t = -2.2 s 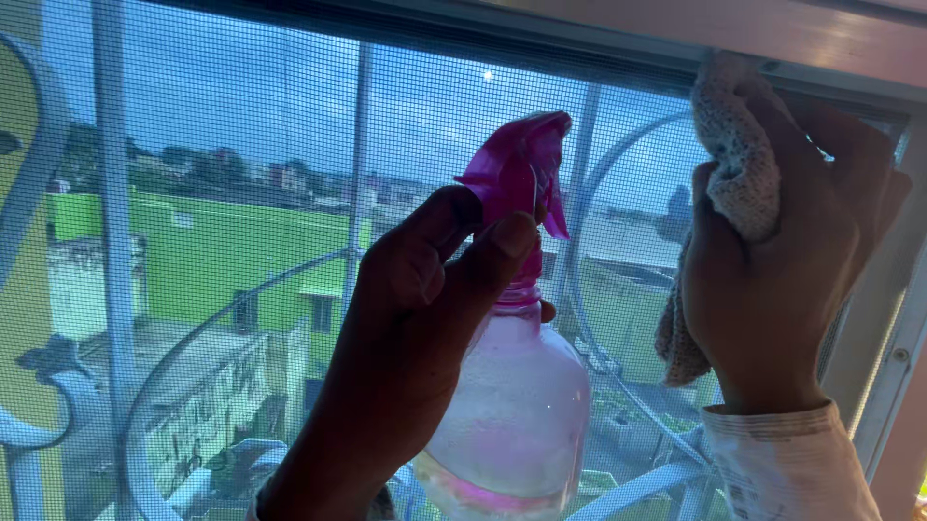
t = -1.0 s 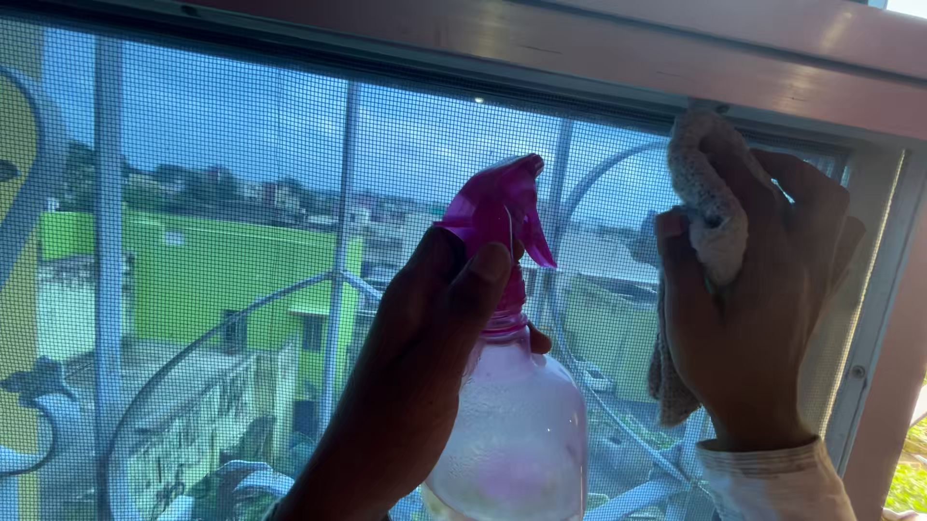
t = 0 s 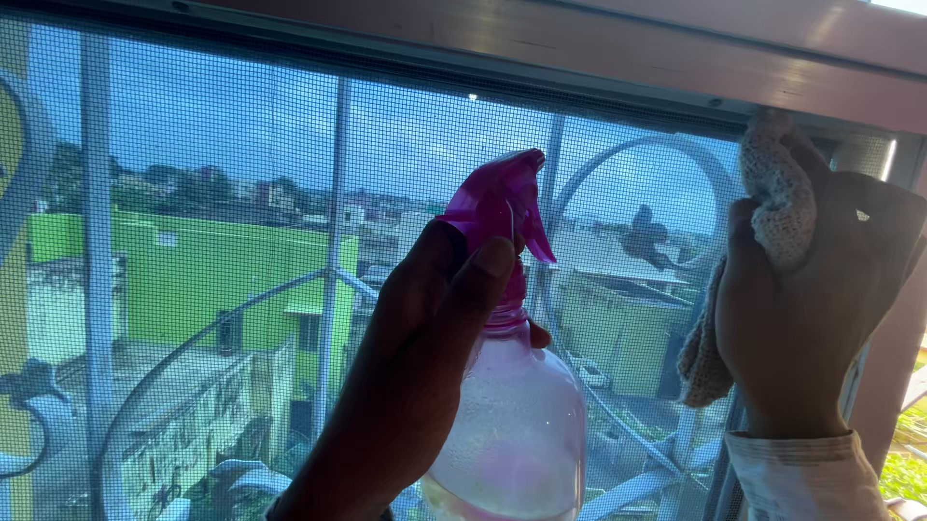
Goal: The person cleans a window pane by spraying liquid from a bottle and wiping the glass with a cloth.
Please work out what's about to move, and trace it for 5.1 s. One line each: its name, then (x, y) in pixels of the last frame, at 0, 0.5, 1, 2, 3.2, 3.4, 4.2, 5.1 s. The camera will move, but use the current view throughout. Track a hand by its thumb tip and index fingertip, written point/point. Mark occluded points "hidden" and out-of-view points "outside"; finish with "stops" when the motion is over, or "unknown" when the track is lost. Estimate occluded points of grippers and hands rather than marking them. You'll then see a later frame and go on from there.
clear spray bottle with pink trigger: (503, 352) (530, 343) (547, 344) (589, 362) (626, 353) (651, 355) (631, 357) (661, 360)
beige knitted cloth: (771, 234) (709, 238) (736, 236) (758, 244) (785, 254) (805, 254) (794, 258) (835, 260)
left hand: (498, 242)/(530, 193) (526, 250)/(545, 191) (552, 247)/(565, 180) (588, 274)/(591, 253) (639, 265)/(627, 224) (675, 266)/(648, 205) (635, 274)/(638, 248) (679, 275)/(658, 279)
right hand: (752, 237)/(783, 181) (685, 220)/(713, 150) (719, 223)/(754, 167) (733, 219)/(778, 157) (755, 233)/(800, 176) (785, 244)/(827, 189) (769, 256)/(813, 177) (802, 262)/(868, 188)

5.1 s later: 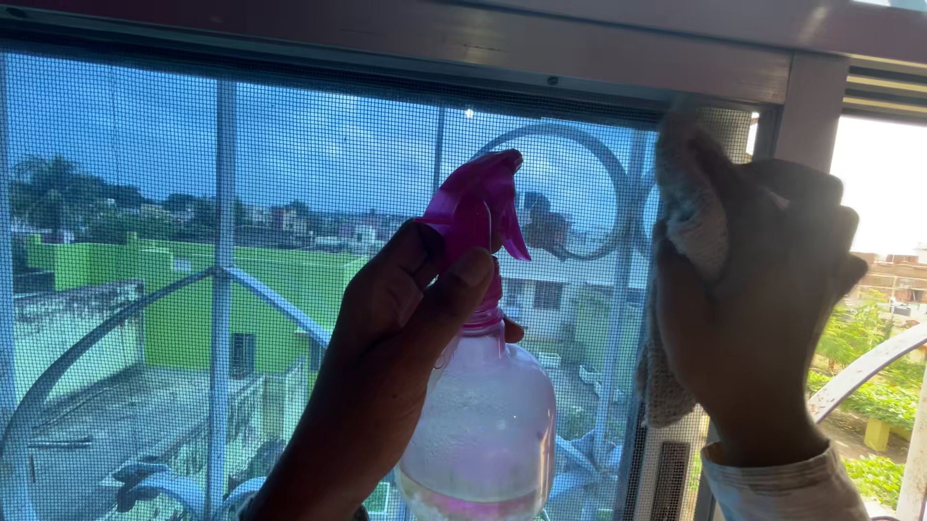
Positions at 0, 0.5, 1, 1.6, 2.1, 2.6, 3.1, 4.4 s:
clear spray bottle with pink trigger: (475, 347) (488, 351) (500, 350) (512, 349) (526, 352) (527, 342) (538, 334) (549, 337)
beige knitted cloth: (691, 239) (688, 237) (707, 240) (711, 249) (677, 258) (730, 251) (707, 261) (716, 267)
left hand: (475, 253)/(488, 264) (491, 261)/(512, 250) (501, 263)/(517, 263) (518, 264)/(539, 239) (535, 259)/(551, 249) (526, 258)/(537, 256) (537, 257)/(544, 259) (542, 258)/(562, 201)
right hand: (667, 244)/(706, 159) (676, 249)/(696, 144) (691, 239)/(726, 155) (697, 264)/(734, 161) (660, 264)/(689, 171) (711, 242)/(747, 168) (729, 275)/(727, 178) (712, 270)/(733, 177)

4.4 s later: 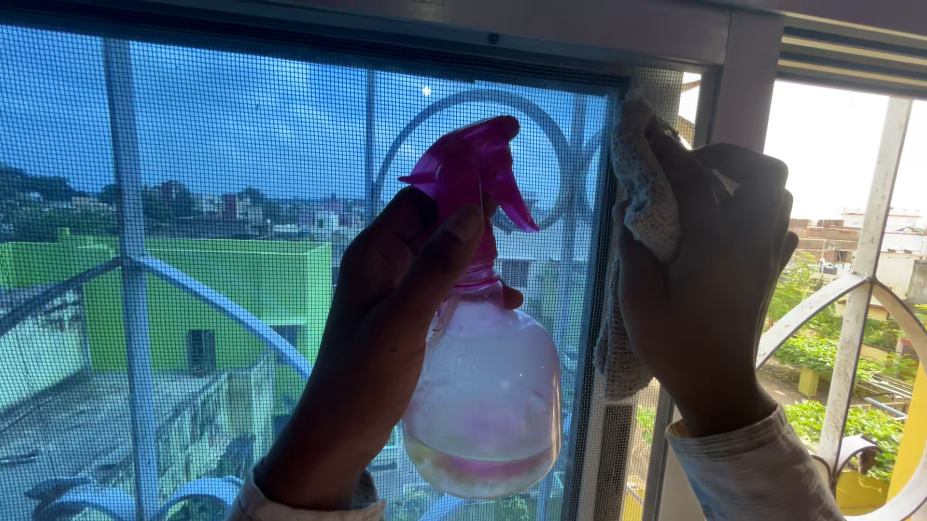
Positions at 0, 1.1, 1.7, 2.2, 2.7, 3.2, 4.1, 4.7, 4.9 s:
clear spray bottle with pink trigger: (478, 311) (467, 329) (473, 349) (479, 367) (486, 373) (479, 427) (480, 430) (478, 412) (482, 416)
beige knitted cloth: (647, 232) (667, 258) (658, 275) (669, 284) (660, 297) (663, 318) (662, 323) stops
left hand: (463, 227)/(489, 168) (451, 227)/(481, 190) (461, 268)/(481, 192) (469, 284)/(485, 205) (482, 288)/(487, 214) (466, 342)/(493, 287) (463, 341)/(497, 277) (463, 374)/(502, 295) (458, 381)/(501, 302)
right hand: (645, 235)/(660, 138) (649, 237)/(669, 147) (653, 276)/(673, 177) (653, 267)/(673, 179) (659, 299)/(673, 198) (650, 313)/(676, 228) (648, 318)/(678, 229) (637, 313)/(671, 230) (640, 321)/(668, 229)

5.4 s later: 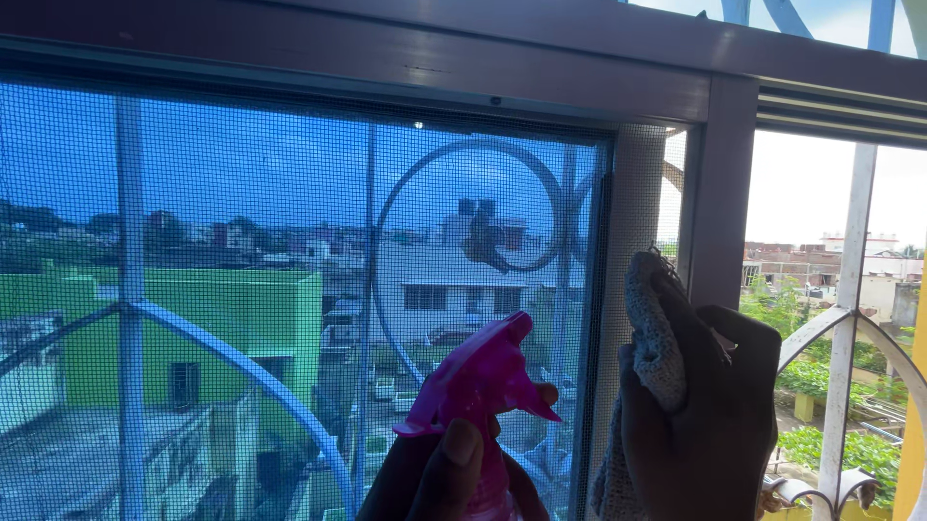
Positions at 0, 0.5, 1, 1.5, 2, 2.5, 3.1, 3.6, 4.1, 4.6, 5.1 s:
clear spray bottle with pink trigger: (485, 463) (491, 471) (489, 470) (471, 466) (425, 407) (398, 363) (396, 348) (395, 339) (399, 341) (403, 340) (410, 347)
beige knitted cloth: (658, 373) (658, 375) (658, 375) (656, 376) (653, 379) (652, 381) (651, 381) (648, 377) (635, 344) (625, 353) (625, 347)
left hand: (462, 411)/(496, 328) (473, 400)/(507, 356) (475, 401)/(520, 354) (468, 347)/(524, 365) (456, 279)/(521, 314) (463, 223)/(535, 275) (443, 221)/(518, 272) (455, 222)/(528, 267) (456, 212)/(529, 257) (454, 201)/(528, 248) (455, 201)/(524, 243)
right hand: (634, 363)/(659, 277) (634, 369)/(665, 281) (635, 365)/(668, 281) (637, 374)/(664, 280) (633, 374)/(662, 284) (630, 368)/(662, 290) (631, 366)/(660, 301) (628, 366)/(660, 293) (617, 332)/(644, 257) (604, 345)/(632, 273) (602, 335)/(634, 267)

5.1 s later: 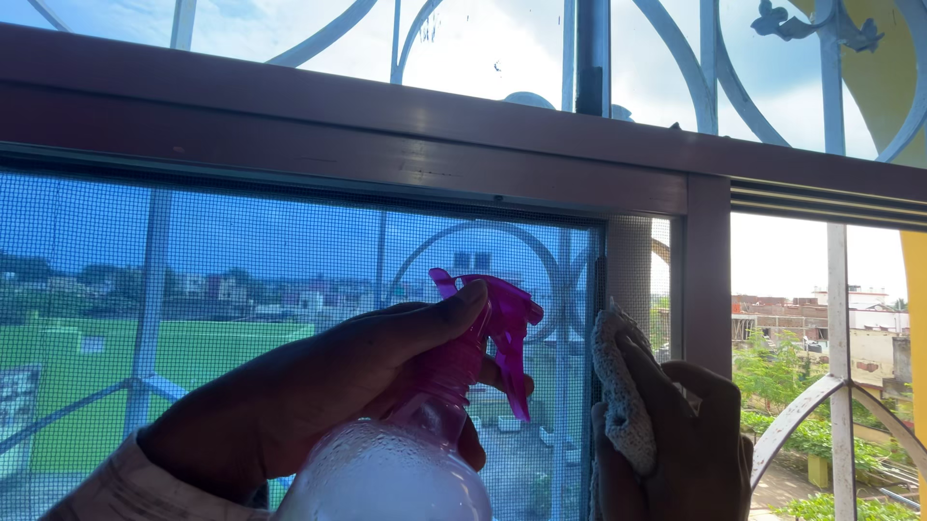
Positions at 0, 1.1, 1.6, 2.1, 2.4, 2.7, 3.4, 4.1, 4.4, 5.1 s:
clear spray bottle with pink trigger: (417, 434) (429, 448) (429, 446) (419, 435) (439, 438) (449, 451) (477, 438) (434, 510) outside (437, 512)
beige knitted cloth: (626, 426) (620, 400) (608, 407) (609, 400) (621, 439) (640, 449) (644, 380) (652, 395) (617, 390) (600, 392)
left hand: (462, 294)/(525, 326) (472, 302)/(537, 329) (456, 284)/(525, 317) (469, 282)/(528, 315) (470, 278)/(532, 316) (464, 294)/(531, 309) (494, 289)/(536, 301) (424, 370)/(475, 370) (432, 402)/(466, 393) (425, 402)/(455, 373)
right hand: (602, 412)/(629, 344) (604, 395)/(619, 312) (600, 405)/(606, 307) (596, 396)/(617, 303) (627, 449)/(616, 336) (635, 444)/(642, 345) (646, 406)/(650, 292) (655, 397)/(667, 333) (625, 460)/(639, 368) (626, 453)/(630, 379)

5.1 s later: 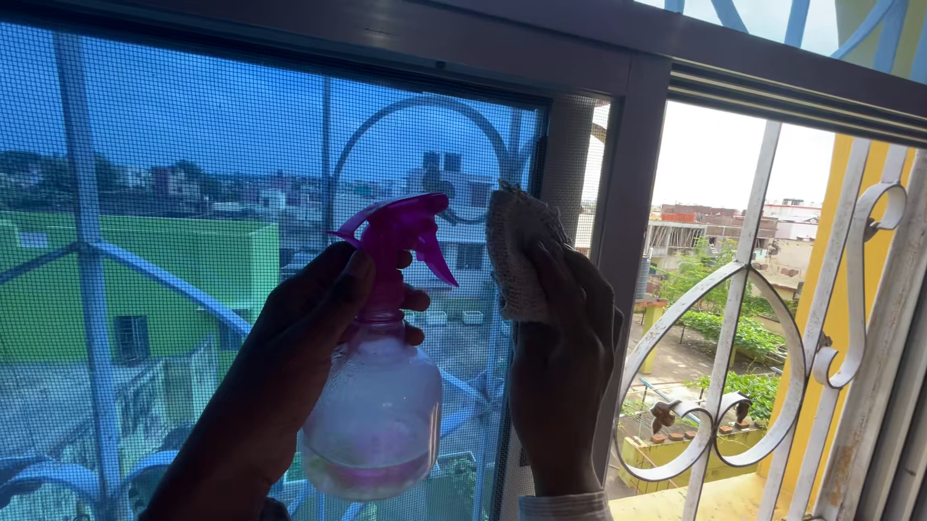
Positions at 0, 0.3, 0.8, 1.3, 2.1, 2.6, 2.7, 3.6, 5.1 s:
clear spray bottle with pink trigger: (375, 347) (368, 340) (379, 338) (379, 345) (380, 351) (383, 354) (385, 352) (388, 350) (399, 345)
beige knitted cloth: (520, 256) (520, 264) (513, 251) (528, 256) (526, 262) (520, 283) (524, 286) (533, 277) (539, 264)
left hand: (361, 257)/(395, 241) (353, 248)/(390, 250) (370, 255)/(408, 257) (362, 262)/(403, 259) (367, 270)/(404, 272) (365, 276)/(400, 259) (368, 273)/(405, 264) (368, 270)/(403, 271) (371, 297)/(402, 273)
right hand: (536, 305)/(544, 244) (538, 323)/(538, 256) (521, 298)/(526, 239) (541, 305)/(540, 247) (549, 317)/(532, 250) (544, 334)/(527, 268) (543, 333)/(531, 275) (545, 339)/(541, 267) (551, 322)/(553, 255)

